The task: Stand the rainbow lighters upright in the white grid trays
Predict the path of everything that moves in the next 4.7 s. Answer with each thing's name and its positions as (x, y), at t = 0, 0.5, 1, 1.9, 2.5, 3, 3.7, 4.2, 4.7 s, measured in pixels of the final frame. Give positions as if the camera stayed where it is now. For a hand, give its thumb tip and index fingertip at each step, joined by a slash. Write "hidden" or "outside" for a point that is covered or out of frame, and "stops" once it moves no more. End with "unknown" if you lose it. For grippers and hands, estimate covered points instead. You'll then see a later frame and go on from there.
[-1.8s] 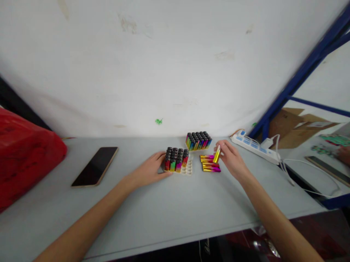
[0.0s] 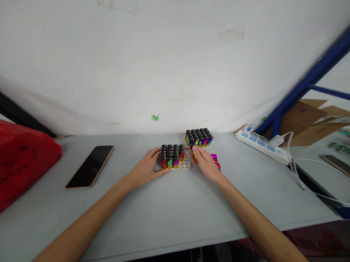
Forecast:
rainbow lighter: (193, 155) (188, 154) (183, 159) (183, 158) (183, 158) (183, 158) (183, 158) hidden hidden
rainbow lighter: hidden hidden hidden (208, 153) (209, 162) (206, 163) (187, 176) (179, 168) (177, 172)
right hand: (190, 145)/(188, 155) (184, 153)/(186, 154) (179, 158)/(185, 159) (207, 151)/(209, 151) (208, 142)/(206, 148) (201, 145)/(211, 158) (187, 157)/(195, 165) (181, 162)/(187, 164) (207, 159)/(208, 156)

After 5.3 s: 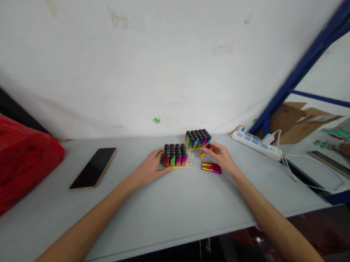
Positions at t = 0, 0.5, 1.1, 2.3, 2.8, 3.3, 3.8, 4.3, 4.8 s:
rainbow lighter: (205, 151) (203, 153) (198, 155) (189, 156) stops
rainbow lighter: (211, 165) hidden hidden hidden (211, 162) (208, 152) (210, 151) (205, 156) (195, 163)
right hand: (201, 147)/(205, 151) (197, 146)/(202, 154) (196, 147)/(196, 157) (191, 155)/(190, 156) (206, 163)/(211, 163) (202, 148)/(209, 154) (200, 146)/(207, 156) (194, 150)/(203, 162) (190, 156)/(198, 166)

